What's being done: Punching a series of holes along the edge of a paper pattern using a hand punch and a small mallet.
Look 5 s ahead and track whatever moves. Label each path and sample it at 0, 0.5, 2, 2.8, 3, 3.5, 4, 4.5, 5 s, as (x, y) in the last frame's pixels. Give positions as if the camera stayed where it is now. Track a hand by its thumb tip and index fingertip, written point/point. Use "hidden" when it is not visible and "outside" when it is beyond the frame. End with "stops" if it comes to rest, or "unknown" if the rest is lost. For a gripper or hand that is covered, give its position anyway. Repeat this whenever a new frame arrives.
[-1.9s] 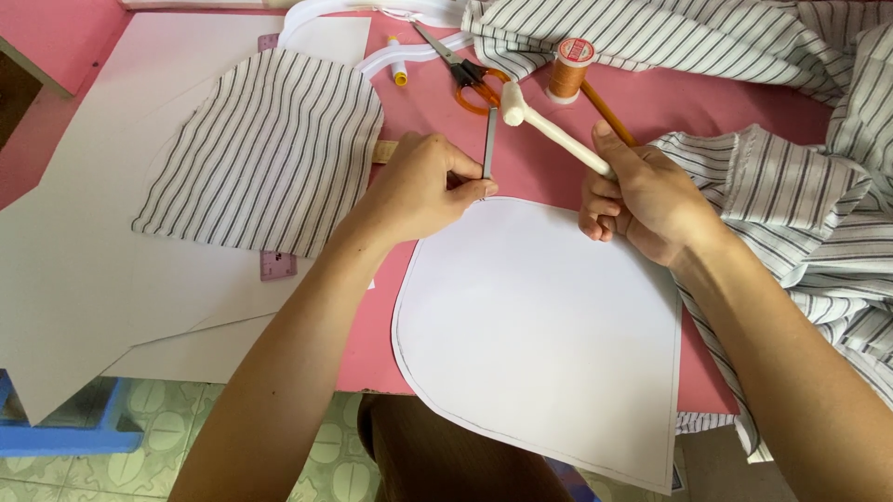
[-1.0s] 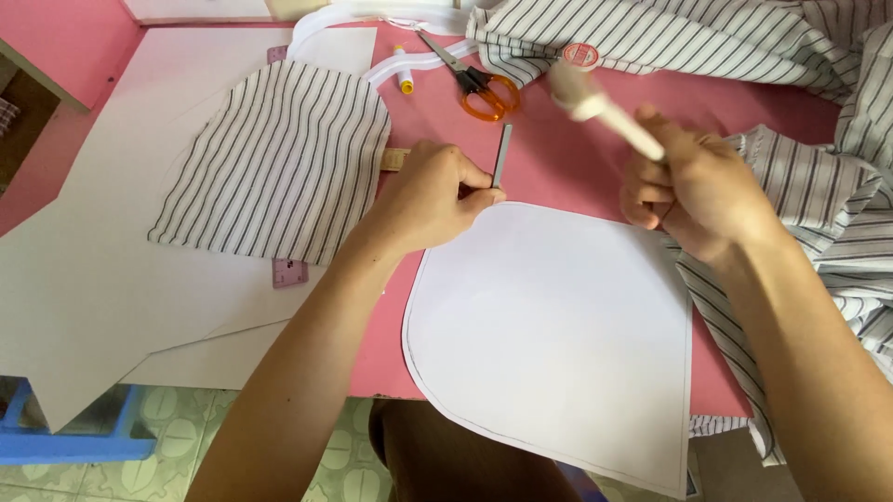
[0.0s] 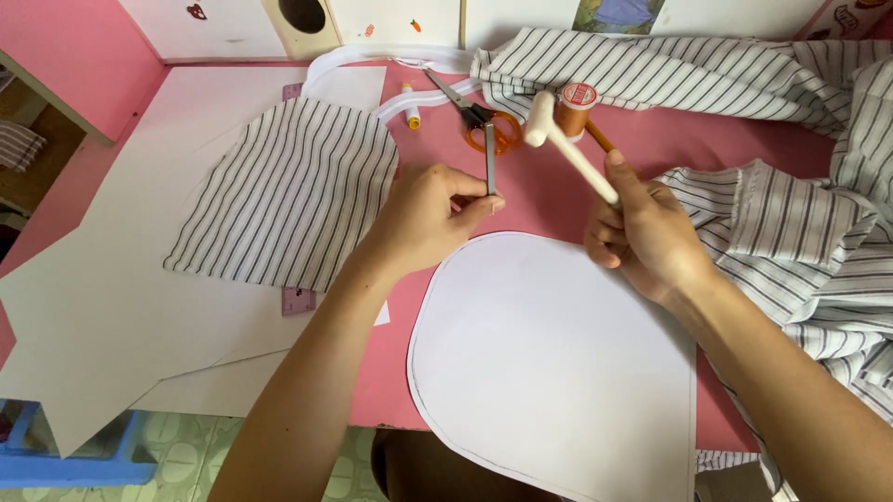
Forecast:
small white mallet: (575, 156) (552, 176) (559, 150) (649, 122) (636, 126) (541, 193) (540, 191) (537, 192) (544, 185)
metal hand punch: (491, 167) (499, 185) (516, 203) (515, 212) (514, 209) (500, 209) (505, 205) stops
left hand: (484, 203)/(485, 214) (493, 220)/(496, 232) (506, 237)/(515, 226) (516, 240)/(500, 252) (514, 242)/(499, 250) (501, 230)/(506, 241) (500, 226)/(505, 226) stops
right hand: (604, 152)/(625, 216) (591, 171)/(607, 236) (608, 151)/(609, 221) (665, 139)/(682, 204) (653, 139)/(670, 208) (591, 167)/(608, 243) (590, 167)/(604, 244) (591, 168)/(604, 245) (595, 162)/(605, 239)

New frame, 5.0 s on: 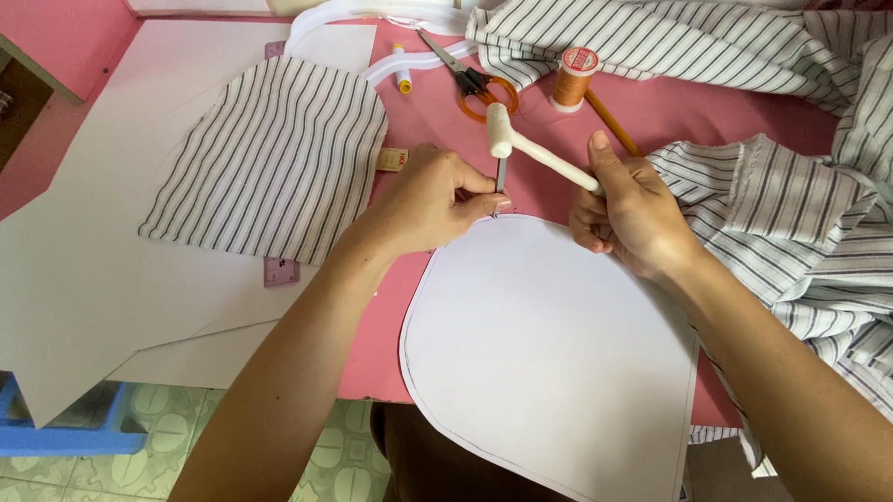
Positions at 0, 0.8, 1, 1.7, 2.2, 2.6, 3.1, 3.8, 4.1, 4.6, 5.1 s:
small white mallet: (540, 155) (573, 125) (565, 130) (521, 169) (521, 169) (522, 168) (624, 109) (584, 118) (545, 169) (545, 162) (563, 145)
metal hand punch: (501, 174) (499, 163) (489, 161) (488, 167) (490, 169) (491, 171) (502, 177) (492, 170) stops
left hand: (490, 203)/(498, 196) (492, 196)/(503, 190) (491, 195)/(499, 192) (490, 200)/(490, 188) (489, 200)/(490, 183) (486, 203)/(494, 190) (499, 201)/(468, 222) (484, 204)/(497, 202) stops
right hand: (594, 131)/(601, 213) (599, 117)/(622, 193) (601, 127)/(628, 200) (570, 151)/(589, 222) (570, 150)/(587, 222) (574, 149)/(597, 220) (649, 105)/(655, 169) (625, 108)/(646, 187) (595, 132)/(610, 220) (597, 133)/(610, 217) (600, 127)/(621, 211)

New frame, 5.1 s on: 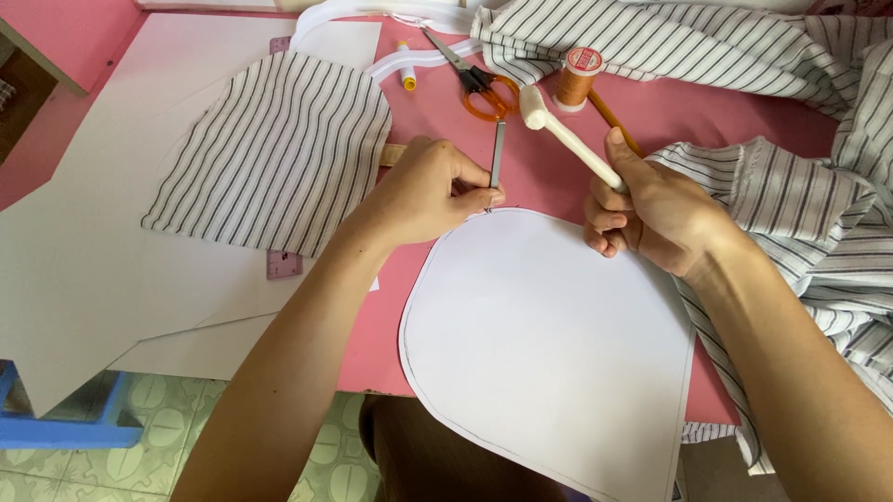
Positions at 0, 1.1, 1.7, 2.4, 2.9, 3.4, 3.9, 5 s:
small white mallet: (569, 142) (558, 151) (579, 103) (553, 127) (619, 62) (708, 30) (749, 34) hidden
metal hand punch: (495, 163) (501, 176) (487, 149) (502, 180) (472, 156) (486, 151) hidden (448, 165)
white paper pattern with rounded corners: (548, 350) (548, 350) (548, 350) (548, 350) (548, 350) (555, 344) (548, 260) (669, 96)
left hand: (489, 204)/(499, 194) (491, 204)/(500, 200) (476, 188)/(488, 185) (500, 208)/(500, 220) (451, 175)/(456, 173) (512, 259)/(515, 232) (494, 150)/(494, 121) (572, 201)/(637, 206)
right hand: (607, 125)/(626, 208) (602, 134)/(644, 206) (613, 127)/(611, 196) (574, 177)/(589, 195) (646, 116)/(615, 143) (697, 79)/(673, 91) (721, 65)/(693, 115) (704, 114)/(676, 135)

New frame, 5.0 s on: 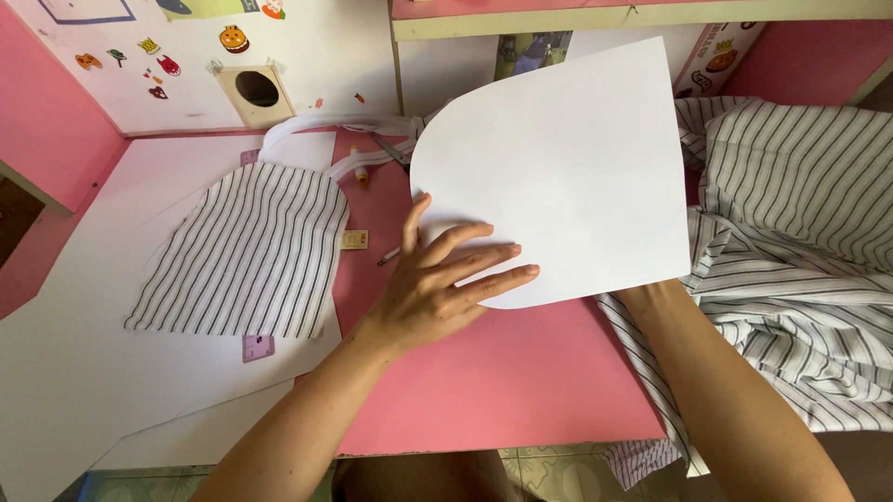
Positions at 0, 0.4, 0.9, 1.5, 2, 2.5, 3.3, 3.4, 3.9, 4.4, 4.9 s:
small white mallet: hidden hidden (607, 191) (675, 132) (710, 148) (633, 152) (488, 237) (488, 232) (514, 212) (501, 234) (515, 210)
metal hand punch: (389, 255) (391, 256) hidden hidden hidden hidden (428, 232) stops
white paper pattern with rounded corners: (558, 181) (558, 180) (574, 157) (528, 188) (521, 269) (519, 252) (516, 387) (516, 385) (523, 368) (522, 385) (513, 381)
left hand: (493, 270)/(533, 272) (495, 272)/(536, 270) (471, 251)/(491, 229) (413, 199)/(408, 198) (431, 244)/(429, 235) (414, 223)/(424, 218) (466, 278)/(468, 259) (453, 279)/(458, 258) (431, 282)/(439, 260) (426, 291)/(438, 273) (409, 254)/(412, 255)
right hand: (596, 187)/(579, 205) (618, 173)/(601, 194) (627, 148)/(615, 170) (636, 173)/(626, 161) (694, 132)/(683, 199) (636, 167)/(626, 163) (513, 256)/(520, 264) (515, 256)/(526, 266) (544, 241)/(548, 250) (537, 260)/(543, 268) (494, 231)/(507, 277)

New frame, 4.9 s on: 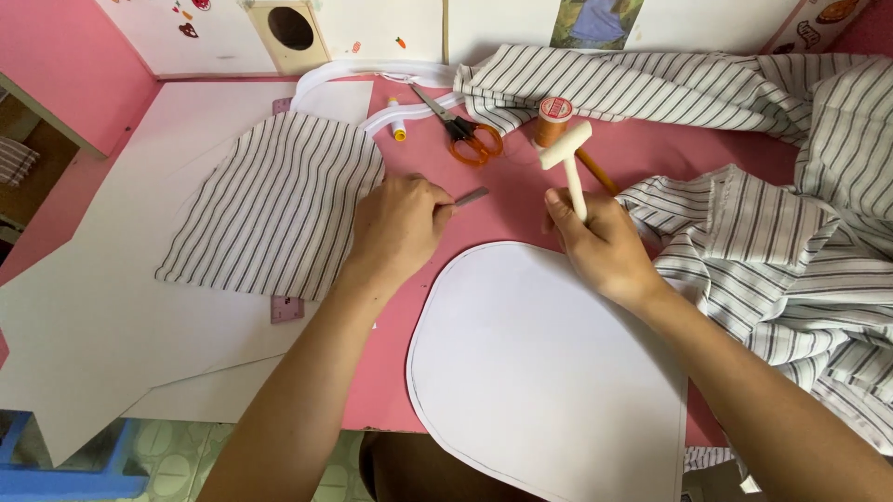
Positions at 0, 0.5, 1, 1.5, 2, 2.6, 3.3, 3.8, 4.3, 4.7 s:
small white mallet: (572, 173) (567, 173) (521, 230) (563, 217) (569, 204) (560, 194) stops
metal hand punch: (465, 199) (464, 167) (463, 170) (424, 134) (454, 152) (491, 179) (495, 187) stops
left hand: (445, 217)/(448, 217) (454, 191)/(462, 179) (467, 172)/(473, 172) (427, 137)/(443, 134) (464, 158)/(476, 154) (500, 189)/(508, 179) (503, 192)/(512, 187) (502, 193)/(513, 185) (503, 195)/(511, 187) (496, 194)/(506, 190)
right hand: (544, 195)/(555, 249) (543, 189)/(563, 252) (552, 219)/(549, 214) (559, 211)/(585, 247) (576, 210)/(594, 242) (575, 217)/(585, 244) stops

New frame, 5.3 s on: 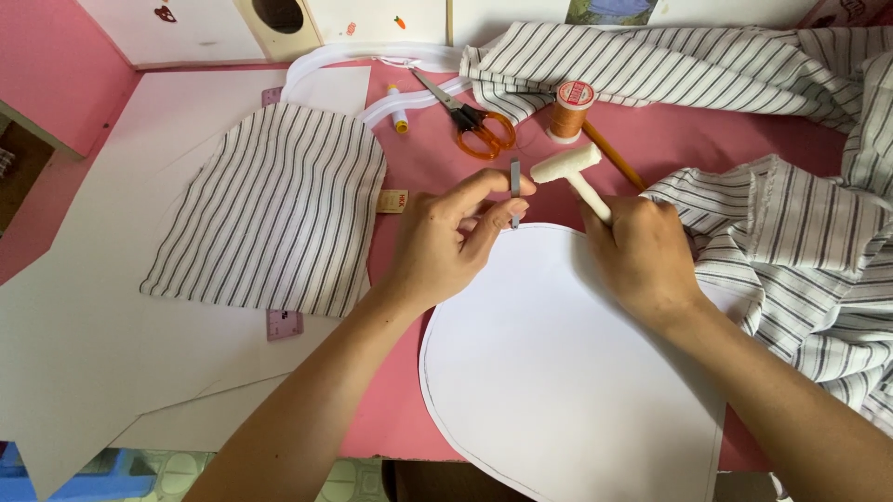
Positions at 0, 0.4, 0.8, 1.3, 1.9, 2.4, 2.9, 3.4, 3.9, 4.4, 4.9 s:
small white mallet: (582, 185) (581, 184) (576, 185) (580, 184) (565, 178) (561, 181) (561, 181) (563, 182) (561, 181) (646, 117) (569, 181)
metal hand punch: (515, 192) (518, 194) (522, 197) (521, 208) (514, 192) (514, 188) (516, 188) (520, 200) (526, 201) (529, 208) (530, 211)
left hand: (523, 201)/(529, 197) (526, 204)/(533, 198) (527, 205)/(533, 210) (524, 211)/(522, 224) (517, 204)/(520, 199) (520, 200)/(524, 190) (519, 199)/(522, 189) (524, 212)/(518, 211) (527, 217)/(525, 214) (531, 221)/(526, 228) (531, 224)/(528, 226)
right hand: (600, 219)/(603, 243) (601, 218)/(603, 242) (596, 215)/(605, 247) (604, 217)/(610, 246) (591, 184)/(597, 248) (587, 197)/(591, 248) (587, 197)/(590, 244) (585, 203)/(589, 248) (582, 202)/(581, 248) (674, 174)/(640, 185) (618, 218)/(591, 233)

